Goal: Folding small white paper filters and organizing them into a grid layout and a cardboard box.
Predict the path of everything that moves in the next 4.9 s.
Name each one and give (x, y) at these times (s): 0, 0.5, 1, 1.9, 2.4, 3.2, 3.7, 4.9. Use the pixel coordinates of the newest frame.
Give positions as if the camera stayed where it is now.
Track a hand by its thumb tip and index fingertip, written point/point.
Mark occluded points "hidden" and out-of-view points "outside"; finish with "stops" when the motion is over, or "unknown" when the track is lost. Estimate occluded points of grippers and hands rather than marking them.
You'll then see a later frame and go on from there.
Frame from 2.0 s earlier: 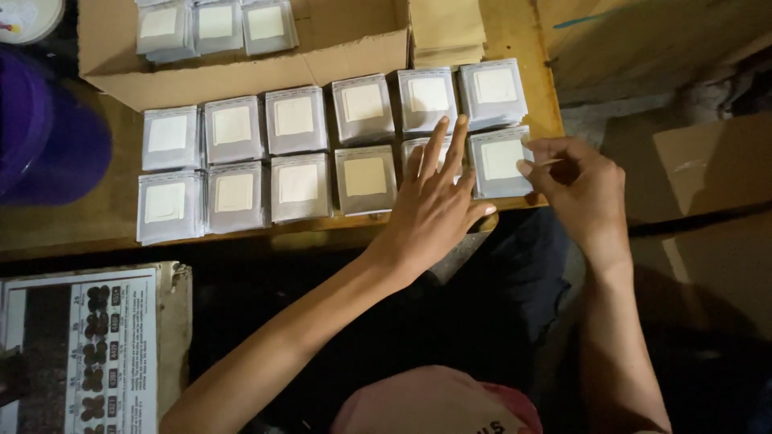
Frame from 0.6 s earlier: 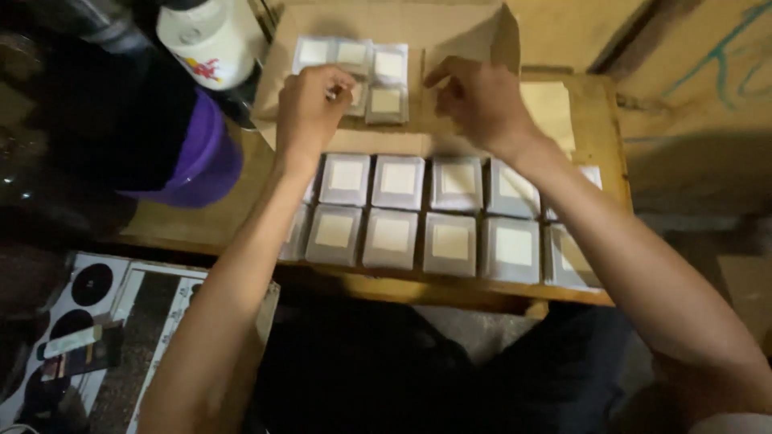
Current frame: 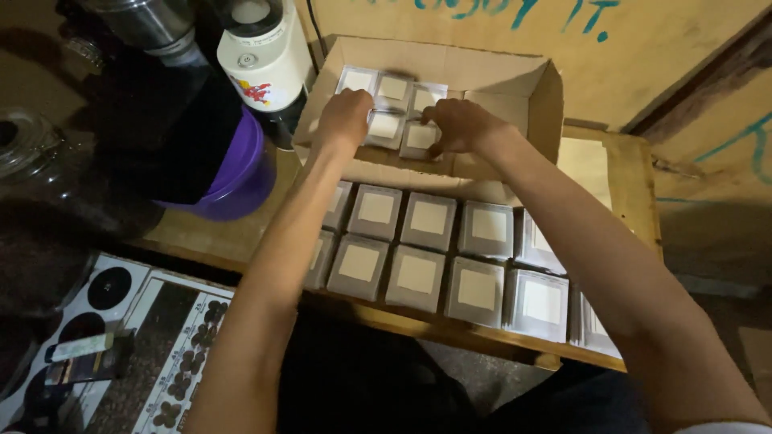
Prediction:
white paper filter: (420, 139) (422, 139) (425, 134) (440, 104) (457, 168) (470, 245) (456, 261) (504, 230)
left hand: (357, 121)/(366, 117) (351, 132)/(354, 130) (356, 131)/(356, 122) (426, 114)/(418, 120) (448, 183)/(436, 180) (453, 241)/(451, 232) (454, 250)/(450, 242) (491, 301)/(473, 247)
right hand: (430, 156)/(428, 126) (431, 162)/(424, 126) (432, 161)/(425, 112) (430, 104)/(438, 90) (450, 158)/(459, 154) (489, 238)/(484, 240) (455, 247)/(461, 235) (504, 233)/(501, 222)

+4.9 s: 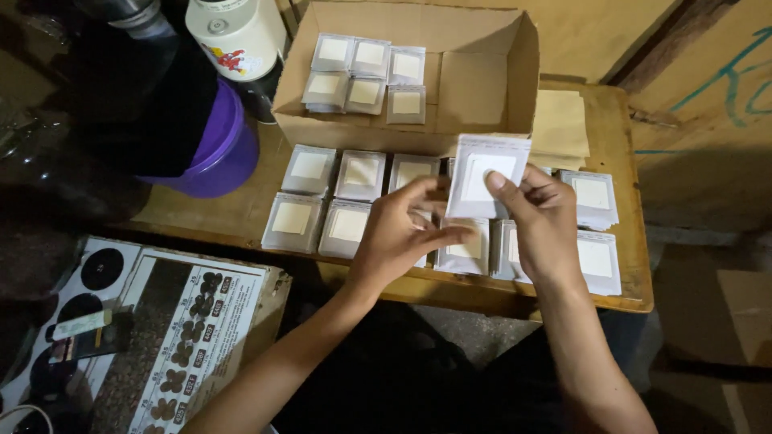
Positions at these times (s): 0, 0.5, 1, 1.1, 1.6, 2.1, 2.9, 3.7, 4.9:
white paper filter: (487, 176) (433, 184) (427, 180) (444, 190) (465, 190) (455, 222) (465, 204) (456, 184) (466, 200)
left hand: (475, 235)/(457, 189) (424, 177)/(427, 185) (418, 175)/(420, 179) (434, 183)/(434, 189) (439, 190)/(436, 179) (456, 214)/(457, 178) (469, 221)/(456, 208) (438, 206)/(428, 191) (471, 220)/(452, 210)
right hand: (486, 172)/(483, 163) (429, 239)/(430, 236) (459, 231)/(466, 198) (457, 225)/(462, 181) (484, 203)/(460, 194) (450, 225)/(455, 206) (487, 195)/(490, 193) (489, 190)/(495, 191) (492, 191)/(491, 191)

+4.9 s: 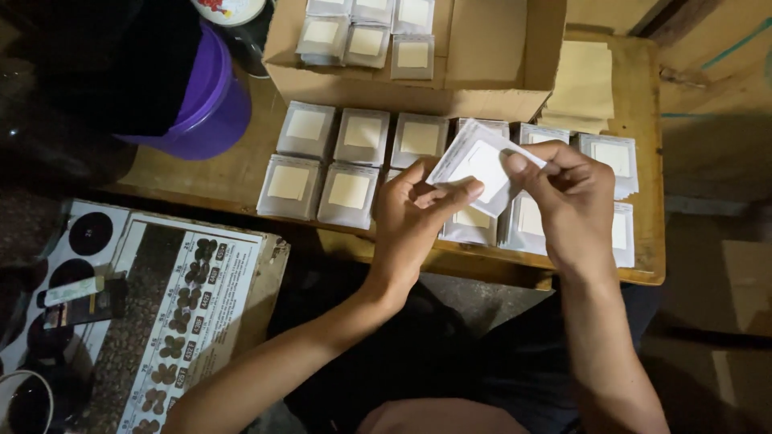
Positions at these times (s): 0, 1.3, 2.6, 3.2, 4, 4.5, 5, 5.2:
white paper filter: (481, 168) (494, 181) (614, 227) (610, 231) (605, 235) stops
left hand: (488, 191)/(465, 179) (489, 193)/(480, 181) (530, 256)/(535, 225) (594, 267)/(581, 227) (592, 263)/(581, 205) (485, 142)/(473, 89) (367, 47)/(362, 21) (365, 44)/(375, 27)
right hand: (511, 157)/(510, 158) (504, 193)/(506, 191) (650, 232)/(657, 217) (645, 238)/(657, 224) (662, 236)/(673, 225) (668, 230)/(675, 221) (557, 93)/(557, 79) (481, 49)/(467, 32)

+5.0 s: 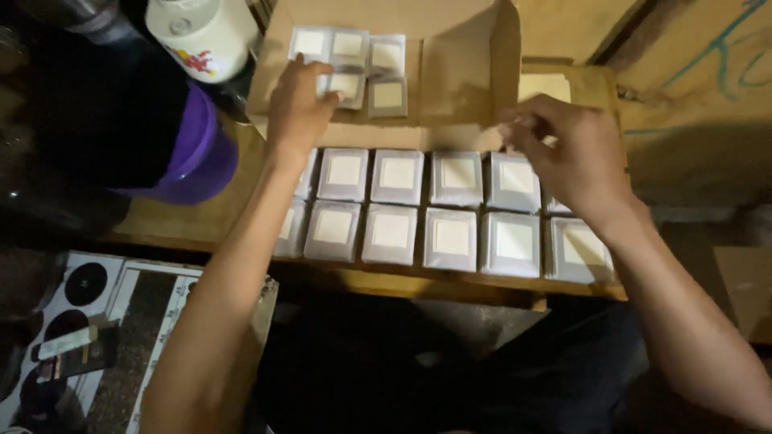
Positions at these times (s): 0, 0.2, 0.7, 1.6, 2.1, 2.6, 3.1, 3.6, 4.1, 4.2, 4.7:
white paper filter: (387, 96) (387, 96) (385, 96) (369, 78) (370, 81) (366, 76) (357, 64) (352, 64) (356, 58) (348, 47) (363, 70)
left hand: (339, 93)/(333, 72) (339, 90)/(348, 75) (347, 102)/(347, 97) (358, 98)/(348, 80) (364, 106)/(357, 96) (368, 95)/(353, 75) (349, 67)/(347, 56) (346, 69)/(332, 67) (348, 68)/(331, 67) (342, 58)/(332, 44) (358, 82)/(347, 70)
right hand: (506, 128)/(504, 116) (438, 91)/(424, 78) (394, 118)/(392, 73) (370, 91)/(380, 70) (373, 67)/(374, 68) (369, 79)/(364, 65) (361, 99)/(367, 94) (381, 57)/(371, 44) (359, 96)/(358, 92) (366, 96)/(374, 104) (362, 104)/(350, 74)

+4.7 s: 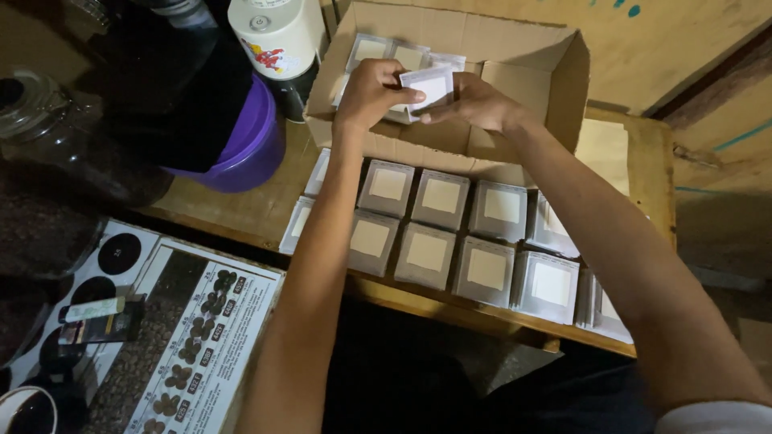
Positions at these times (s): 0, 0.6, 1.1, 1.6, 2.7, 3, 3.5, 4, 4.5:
white paper filter: (427, 89) (413, 76) (415, 73) (419, 87) (428, 80) (434, 67) (429, 76) (424, 101) (432, 76)
left hand: (423, 101)/(414, 88) (410, 87)/(395, 80) (409, 82)/(400, 68) (413, 90)/(401, 81) (423, 120)/(415, 115) (431, 100)/(394, 97) (427, 107)/(404, 116) (416, 82)/(412, 82) (414, 77)/(410, 85)
right hand: (424, 124)/(416, 93) (429, 122)/(435, 84) (446, 122)/(436, 119) (425, 99)/(419, 103) (434, 79)/(435, 75) (439, 67)/(445, 67) (435, 78)/(436, 74) (434, 72)/(430, 81) (431, 79)/(439, 83)

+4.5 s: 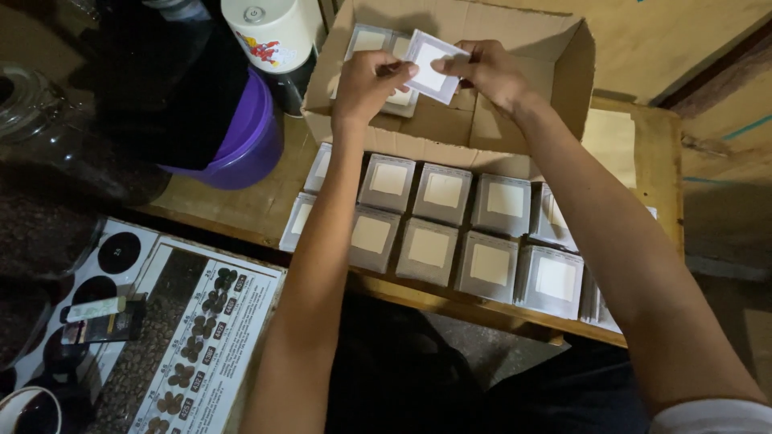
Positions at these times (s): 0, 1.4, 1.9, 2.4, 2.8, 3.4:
white paper filter: (434, 66) (441, 56) (428, 75) (429, 85) (420, 96) (425, 90)
left hand: (416, 68)/(412, 75) (417, 51)/(413, 89) (420, 83)/(411, 89) (420, 85)/(410, 89) (425, 88)/(420, 87) (417, 105)/(414, 87)
right hand: (434, 70)/(442, 73) (443, 66)/(450, 51) (461, 53)/(453, 41) (434, 71)/(437, 79) (426, 100)/(429, 100) (448, 45)/(457, 68)

